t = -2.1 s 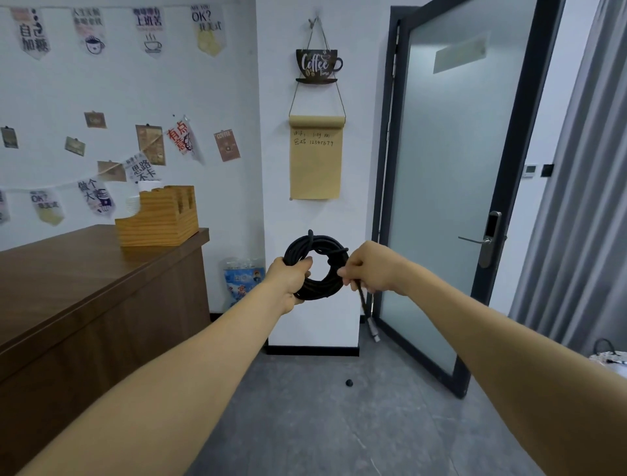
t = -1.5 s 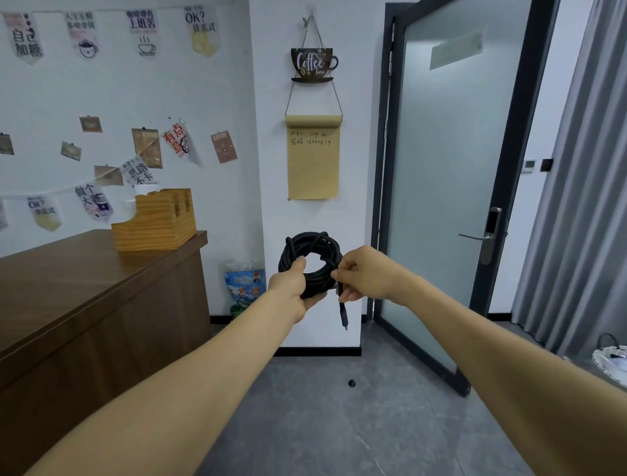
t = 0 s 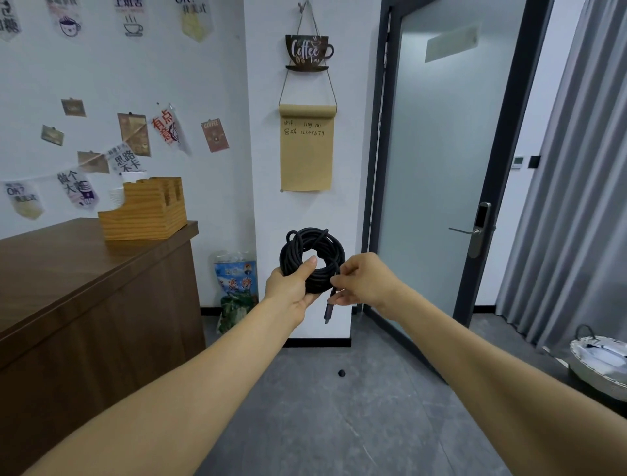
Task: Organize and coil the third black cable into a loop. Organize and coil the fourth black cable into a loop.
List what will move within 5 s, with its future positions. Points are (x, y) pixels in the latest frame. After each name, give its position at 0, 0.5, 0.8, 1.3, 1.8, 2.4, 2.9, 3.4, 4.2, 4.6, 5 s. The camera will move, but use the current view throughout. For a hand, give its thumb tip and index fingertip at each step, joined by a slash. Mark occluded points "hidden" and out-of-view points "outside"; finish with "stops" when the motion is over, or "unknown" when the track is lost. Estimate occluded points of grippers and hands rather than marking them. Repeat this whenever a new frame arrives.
thick black coiled cable: (312, 259) (307, 248) (311, 256) (315, 259) (323, 312) outside outside outside outside outside outside
left hand: (317, 263)/(312, 264) (312, 253)/(308, 259) (311, 261)/(308, 263) (313, 265)/(314, 266) (320, 320)/(321, 321) outside outside outside outside outside outside
right hand: (335, 280)/(338, 285) (335, 267)/(356, 278) (327, 267)/(332, 278) (331, 267)/(329, 278) (328, 322)/(330, 328) outside outside outside outside outside outside

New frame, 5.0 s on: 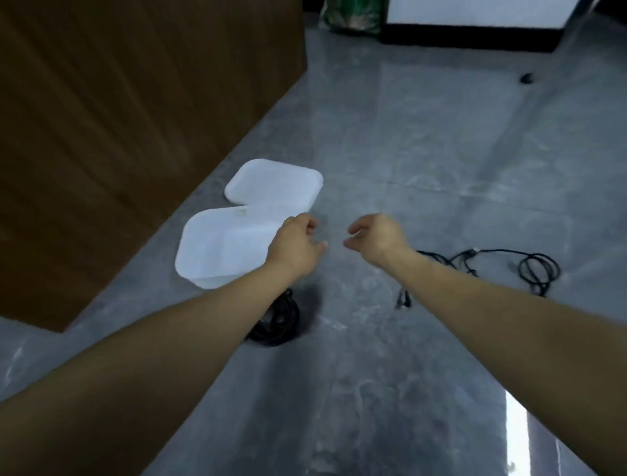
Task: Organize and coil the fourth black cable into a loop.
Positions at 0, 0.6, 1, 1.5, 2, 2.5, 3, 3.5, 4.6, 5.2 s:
thin black cable: (485, 263) (485, 263) (460, 276) (435, 285) (435, 301) (423, 308) (426, 313) (422, 306) (396, 303) (411, 302)
left hand: (324, 240)/(315, 222) (412, 300)/(403, 277) (408, 297)/(406, 275) (375, 242)/(378, 242) (372, 237)/(376, 233) (373, 208)/(385, 208) (383, 218)/(370, 191) (340, 196)/(351, 211) (419, 215)/(414, 222) (396, 212)/(401, 226)
right hand: (343, 241)/(349, 235) (460, 306)/(451, 276) (424, 279)/(432, 292) (439, 227)/(435, 251) (390, 275)/(390, 285) (435, 246)/(439, 217) (424, 243)/(422, 247) (449, 223)/(447, 241) (428, 238)/(419, 246) (416, 243)/(415, 232)

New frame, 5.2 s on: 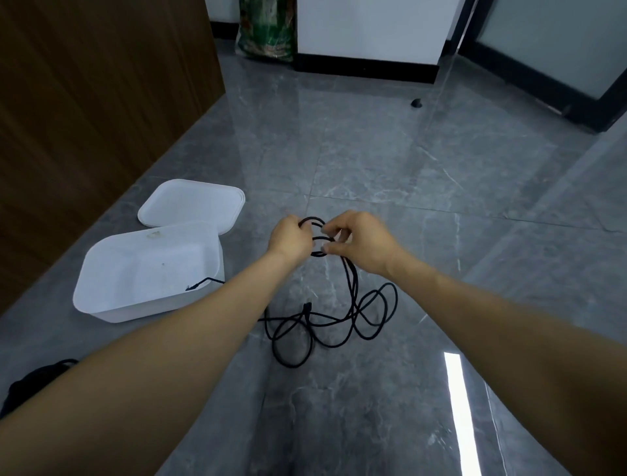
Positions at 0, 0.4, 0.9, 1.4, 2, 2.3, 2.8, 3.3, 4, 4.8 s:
thin black cable: (338, 304) (339, 287) (340, 290) (328, 280) (329, 283) (337, 288) (347, 298) (341, 302) (321, 302) (334, 289)
left hand: (304, 219)/(311, 232) (290, 217)/(297, 227) (316, 216)/(322, 231) (268, 215)/(268, 220) (342, 212)/(343, 209) (312, 208)/(294, 215) (357, 255)/(355, 248) (272, 186)/(276, 206) (268, 169)/(283, 190) (196, 184)/(214, 194)
right hand: (321, 245)/(321, 235) (405, 218)/(399, 225) (340, 221)/(332, 186) (415, 210)/(403, 208) (345, 234)/(357, 249) (358, 230)/(360, 256) (355, 237)/(367, 249) (411, 240)/(408, 241) (307, 209)/(309, 219) (370, 206)/(376, 214)

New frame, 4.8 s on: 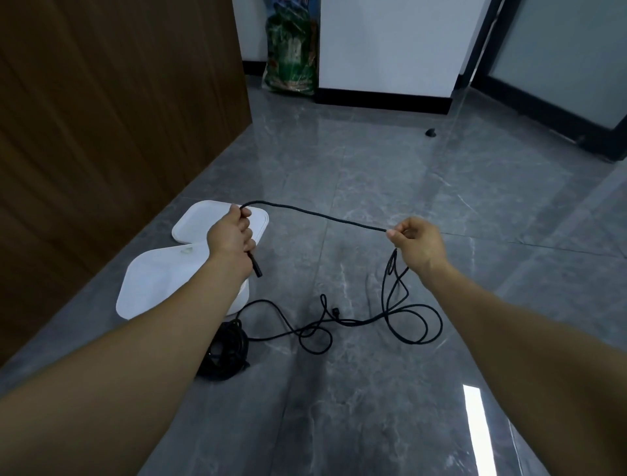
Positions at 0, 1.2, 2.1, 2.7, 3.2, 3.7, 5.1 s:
thin black cable: (355, 304) (346, 306) (342, 301) (348, 288) (342, 298) (347, 312) (338, 293)
left hand: (235, 206)/(251, 215) (331, 218)/(335, 236) (315, 209)/(319, 227) (244, 204)/(260, 211) (268, 195)/(284, 212) (323, 225)/(326, 249) (281, 199)/(288, 213)
right hand: (388, 228)/(395, 236) (338, 205)/(342, 232) (336, 198)/(333, 223) (386, 218)/(386, 228) (332, 249)/(331, 254) (319, 241)/(327, 247) (346, 236)/(348, 252)

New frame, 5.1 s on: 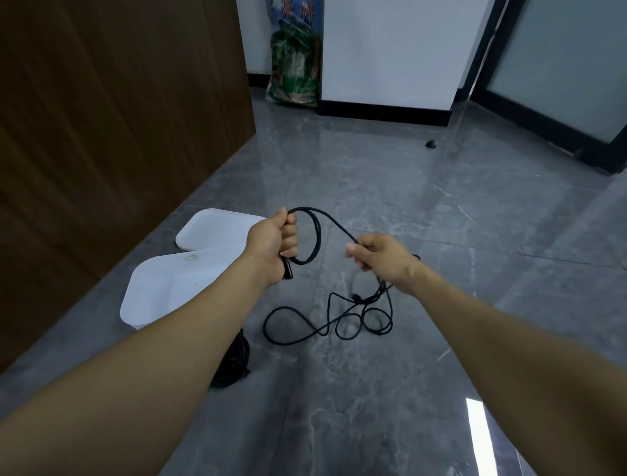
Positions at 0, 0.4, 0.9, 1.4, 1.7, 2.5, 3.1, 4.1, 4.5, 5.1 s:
thin black cable: (339, 300) (362, 304) (357, 315) (358, 305) (359, 302) (355, 302) (368, 295) (342, 301) (340, 284) (345, 291)
left hand: (284, 208)/(291, 222) (240, 214)/(253, 221) (281, 205)/(291, 223) (319, 223)/(329, 238) (320, 224)/(325, 238) (312, 215)/(310, 239) (242, 210)/(262, 214) (309, 219)/(315, 247) (326, 244)/(311, 255) (293, 223)/(280, 236)
right hand: (347, 244)/(349, 260) (389, 238)/(392, 245) (330, 260)/(330, 265) (319, 226)/(321, 233) (325, 222)/(336, 226) (332, 232)/(328, 249) (375, 246)/(378, 253) (304, 246)/(317, 243) (329, 259)/(337, 259) (368, 276)/(376, 279)

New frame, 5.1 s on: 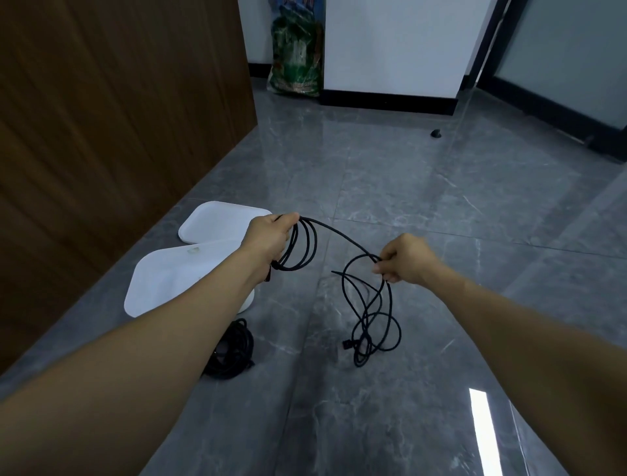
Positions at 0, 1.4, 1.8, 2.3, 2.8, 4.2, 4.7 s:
thin black cable: (349, 283) (338, 290) (342, 282) (336, 269) (326, 266) (321, 265) (324, 269)
left hand: (295, 214)/(282, 228) (325, 229)/(325, 246) (338, 230)/(334, 224) (340, 211)/(328, 218) (320, 199)/(325, 220) (294, 190)/(305, 214) (321, 212)/(300, 240)
right hand: (372, 268)/(380, 271) (321, 235)/(319, 242) (347, 213)/(348, 228) (352, 213)/(356, 228) (333, 200)/(331, 218) (295, 224)/(303, 227) (324, 217)/(337, 223)

